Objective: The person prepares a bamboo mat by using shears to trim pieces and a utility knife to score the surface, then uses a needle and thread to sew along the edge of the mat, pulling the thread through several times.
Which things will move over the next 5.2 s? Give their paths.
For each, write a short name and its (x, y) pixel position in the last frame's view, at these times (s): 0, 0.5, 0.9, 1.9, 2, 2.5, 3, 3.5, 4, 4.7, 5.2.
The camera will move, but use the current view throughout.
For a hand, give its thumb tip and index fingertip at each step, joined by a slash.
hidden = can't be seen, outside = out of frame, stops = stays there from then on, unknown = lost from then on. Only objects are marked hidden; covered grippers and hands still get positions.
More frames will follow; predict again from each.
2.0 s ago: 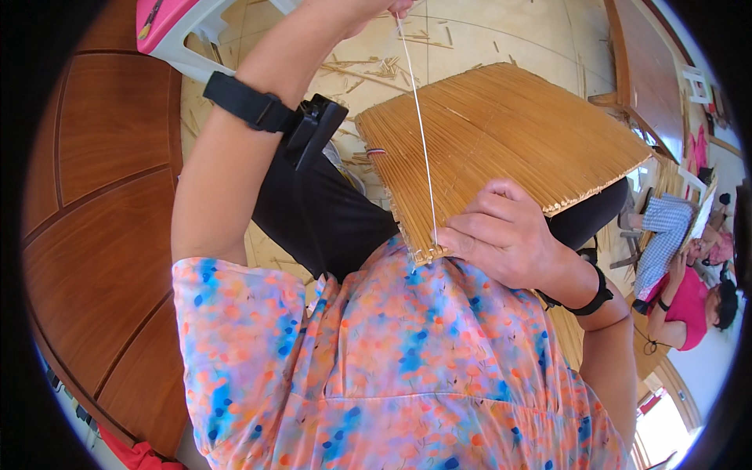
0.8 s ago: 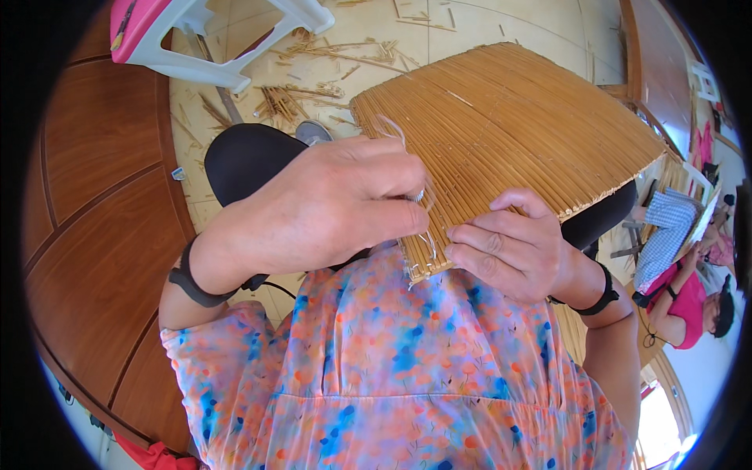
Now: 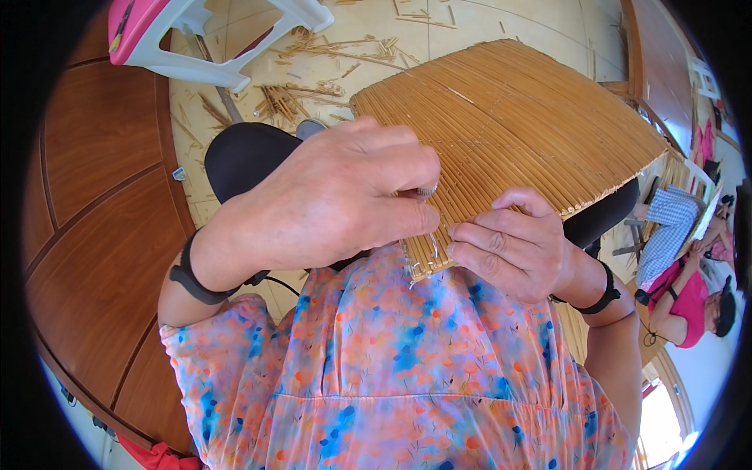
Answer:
bamboo mat: (505, 133) (508, 132) (520, 123) (586, 91) (584, 87) (588, 86) (583, 83) (576, 74) stops
needle with white thread: (434, 241) (437, 240) (436, 223) (405, 140) (401, 138) (394, 125) hidden hidden hidden hidden hidden
left hand: (395, 234)/(414, 221) (404, 229)/(421, 218) (393, 208)/(419, 197) (379, 129)/(403, 128) (375, 128)/(403, 128) (359, 119)/(406, 120) (343, 114)/(406, 118) (352, 102)/(398, 102) (331, 95)/(388, 97) (350, 101)/(386, 100) (351, 101)/(386, 100)
right hand: (469, 258)/(462, 247) (473, 254)/(464, 242) (477, 238)/(470, 228) (449, 165)/(445, 146) (448, 161)/(443, 142) (445, 151)/(432, 125) (444, 141)/(434, 120) (433, 129)/(421, 111) (432, 121)/(411, 103) (430, 125)/(415, 107) (434, 129)/(425, 108)

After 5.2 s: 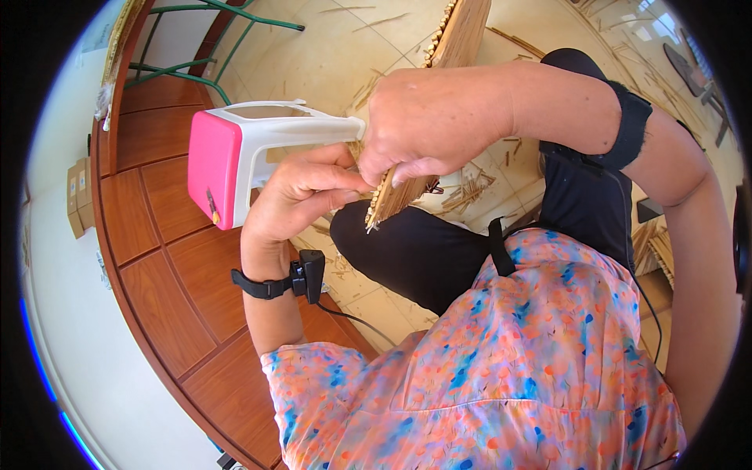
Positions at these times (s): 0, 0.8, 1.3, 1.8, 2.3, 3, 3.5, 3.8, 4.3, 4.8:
bamboo mat: (454, 52) (449, 53) (449, 49) (448, 49) (442, 45) (407, 56) (416, 43) (428, 40) (441, 37) (442, 40)
needle with white thread: hidden hidden hidden hidden (374, 182) (389, 187) (402, 178) (401, 178) (402, 178) (411, 175)
left hand: (356, 198)/(369, 187) (366, 197)/(369, 190) (358, 196)/(366, 182) (367, 195)/(363, 185) (357, 188)/(356, 182) (375, 190)/(370, 186) (386, 194)/(369, 171) (389, 191)/(352, 166) (386, 184)/(348, 162) (378, 181)/(354, 155)
right hand: (401, 184)/(386, 177) (405, 185)/(389, 180) (393, 183)/(380, 181) (395, 181)/(383, 177) (412, 172)/(387, 169) (426, 175)/(400, 171) (410, 159)/(388, 155) (406, 152)/(386, 151) (403, 153)/(386, 151) (398, 153)/(379, 151)

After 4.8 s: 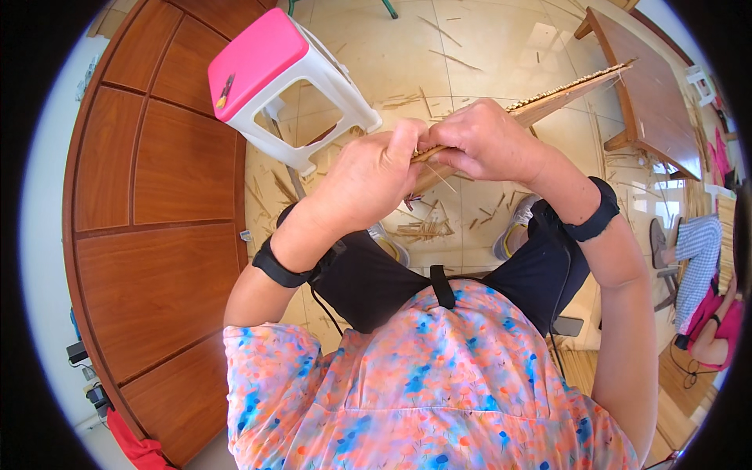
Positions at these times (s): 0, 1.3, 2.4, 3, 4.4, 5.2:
bamboo mat: (529, 115) (495, 134) (520, 145) (520, 139) (434, 193) (458, 146)
needle with white thread: (442, 180) (299, 259) (387, 148) (387, 155) (389, 285) (359, 152)
left hand: (411, 168)/(416, 136) (202, 363)/(207, 360) (399, 162)/(384, 148) (385, 164)/(388, 158) (385, 291)/(386, 291) (338, 177)/(348, 171)
right hand: (439, 159)/(429, 148) (409, 115)/(396, 106) (405, 126)/(400, 110) (408, 132)/(401, 117) (424, 259)/(409, 239) (398, 120)/(392, 104)

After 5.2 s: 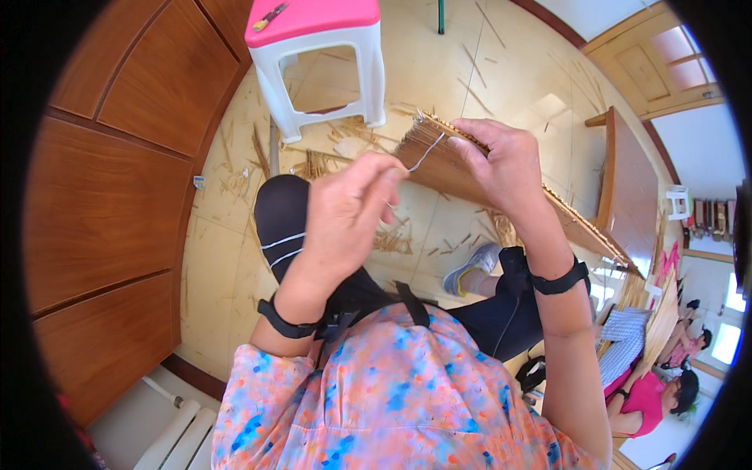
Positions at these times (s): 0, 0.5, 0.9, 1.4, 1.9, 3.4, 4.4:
bamboo mat: (499, 194) (505, 186) (507, 180) (508, 183) (487, 214) (459, 219) (453, 222)
needle with white thread: (421, 160) (434, 136) (441, 135) (437, 139) (410, 236) (401, 287) (399, 295)
left hand: (386, 174)/(398, 172) (419, 165)/(425, 139) (422, 164)/(428, 145) (421, 165)/(427, 145) (386, 260)/(399, 241) (391, 300)/(400, 279) (393, 308)/(401, 284)
right hand: (455, 143)/(456, 126) (458, 137)/(459, 119) (460, 134)/(461, 117) (458, 140)/(460, 124) (439, 233)/(436, 217) (432, 281)/(428, 261) (429, 289)/(426, 269)

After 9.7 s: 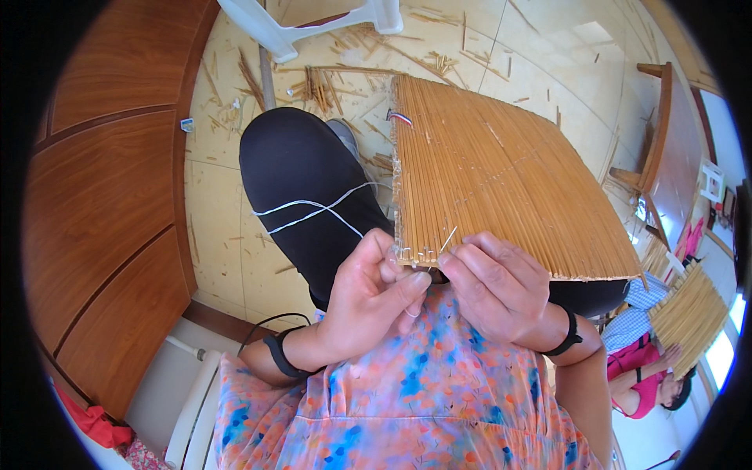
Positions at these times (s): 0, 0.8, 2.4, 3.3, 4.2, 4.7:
bamboo mat: (497, 182) (552, 212) (554, 211) (549, 212) (549, 213) (557, 212)
needle with white thread: (448, 240) (493, 253) hidden (463, 154) (479, 264) (494, 249)
left hand: (422, 273)/(401, 263) (457, 229)/(464, 217) unknown
right hand: (458, 273)/(451, 256) (494, 257)/(496, 252) (495, 252)/(497, 249) (488, 269)/(490, 262) (492, 280)/(496, 271) (507, 260)/(519, 247)

